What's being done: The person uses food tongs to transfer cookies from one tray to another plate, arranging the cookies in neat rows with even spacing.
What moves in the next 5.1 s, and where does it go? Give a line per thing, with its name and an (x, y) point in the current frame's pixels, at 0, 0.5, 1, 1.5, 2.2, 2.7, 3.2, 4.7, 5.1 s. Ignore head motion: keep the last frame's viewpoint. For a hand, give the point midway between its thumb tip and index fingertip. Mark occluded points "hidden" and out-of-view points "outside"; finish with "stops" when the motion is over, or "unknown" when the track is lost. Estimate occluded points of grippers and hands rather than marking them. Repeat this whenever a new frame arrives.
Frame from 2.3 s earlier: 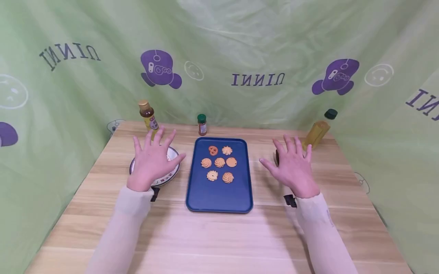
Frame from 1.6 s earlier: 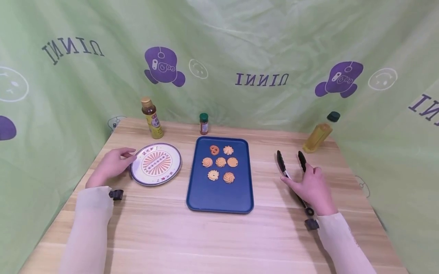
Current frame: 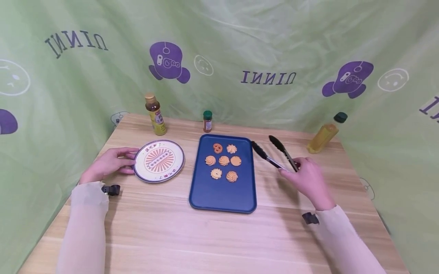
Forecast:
black and steel food tongs: (280, 158) (249, 154) (239, 155) (236, 154) (231, 151) (206, 149) (177, 151) (200, 151) (226, 153)
pretzel-shaped cookie: (217, 148) (217, 148) (217, 148) (217, 148) (213, 145) (187, 144) (160, 147) (156, 150) (156, 150)
right hand: (287, 166) (259, 162) (250, 161) (246, 162) (243, 161) (217, 157) (189, 157) (209, 158) (235, 162)

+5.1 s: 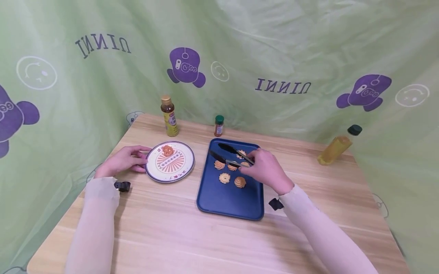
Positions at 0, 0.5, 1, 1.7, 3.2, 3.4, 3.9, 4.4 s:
black and steel food tongs: (236, 158) (258, 162) (260, 162) (260, 163) (219, 152) (217, 151) (202, 155) (200, 158)
pale star-shaped cookie: (241, 154) (241, 154) (241, 154) (242, 153) (204, 148) (203, 146) (186, 151) (184, 155)
right hand: (245, 167) (267, 169) (269, 171) (268, 170) (227, 160) (225, 157) (212, 163) (212, 165)

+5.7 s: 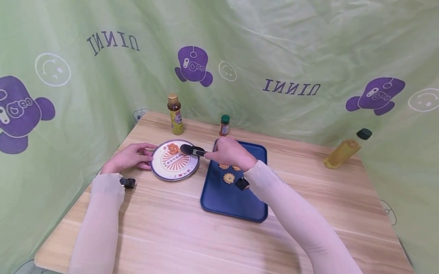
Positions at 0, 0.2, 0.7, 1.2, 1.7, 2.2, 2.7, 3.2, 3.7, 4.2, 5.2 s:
black and steel food tongs: (199, 151) (199, 151) (200, 149) (205, 149) (215, 154) (234, 160) (243, 170) (244, 171) (244, 172) (243, 171) (208, 162)
round swirl cookie: (224, 166) (224, 166) (224, 166) (224, 166) (224, 166) (224, 166) (224, 166) (224, 166) (225, 164) (224, 163) (187, 153)
right hand: (211, 162) (211, 161) (211, 156) (213, 159) (224, 162) (244, 167) (254, 178) (254, 180) (254, 180) (253, 178) (215, 168)

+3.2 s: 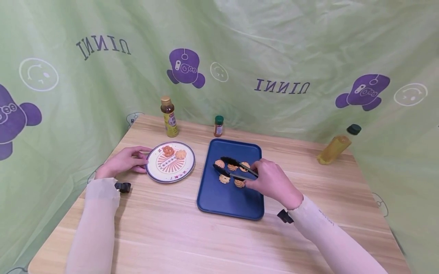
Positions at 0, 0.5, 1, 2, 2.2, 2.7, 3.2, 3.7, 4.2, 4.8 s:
black and steel food tongs: (239, 170) (238, 171) (238, 170) (203, 162) (192, 163) (176, 163) (175, 163) (180, 161) (205, 161) (238, 169)
round swirl cookie: (219, 164) (219, 164) (219, 163) (182, 155) (174, 155) (159, 157) stops
right hand: (249, 179) (249, 178) (248, 177) (210, 168) (200, 169) (186, 171) (185, 171) (189, 167) (214, 168) (247, 177)

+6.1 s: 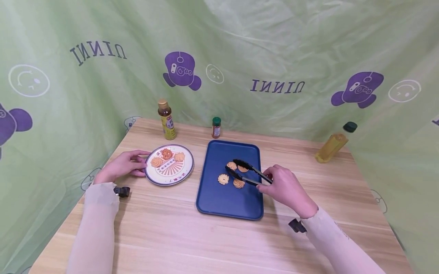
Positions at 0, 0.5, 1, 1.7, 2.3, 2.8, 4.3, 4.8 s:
black and steel food tongs: (252, 176) (252, 176) (250, 175) (245, 174) (240, 170) (206, 168) (185, 170) (197, 171)
round swirl cookie: (232, 166) (232, 166) (230, 165) (226, 165) (219, 161) (185, 159) (167, 164) (166, 165)
right hand: (262, 183) (262, 183) (260, 182) (256, 181) (249, 178) (215, 175) (195, 177) (206, 179)

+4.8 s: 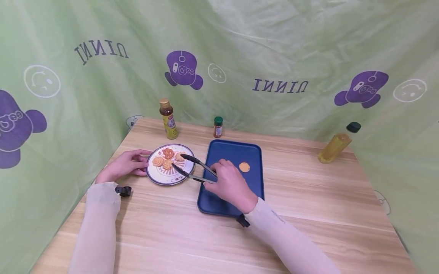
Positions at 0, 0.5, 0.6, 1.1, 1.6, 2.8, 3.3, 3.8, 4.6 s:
black and steel food tongs: (199, 170) (227, 176) (233, 175) (261, 175) (267, 179) (262, 176) (242, 169) (213, 169) (198, 173)
round scalloped cookie: (244, 167) (244, 167) (244, 167) (244, 167) (244, 167) (241, 164) (221, 158) (192, 160) (179, 166)
right hand: (207, 179) (236, 183) (242, 183) (270, 186) (276, 190) (271, 185) (252, 178) (222, 178) (207, 179)

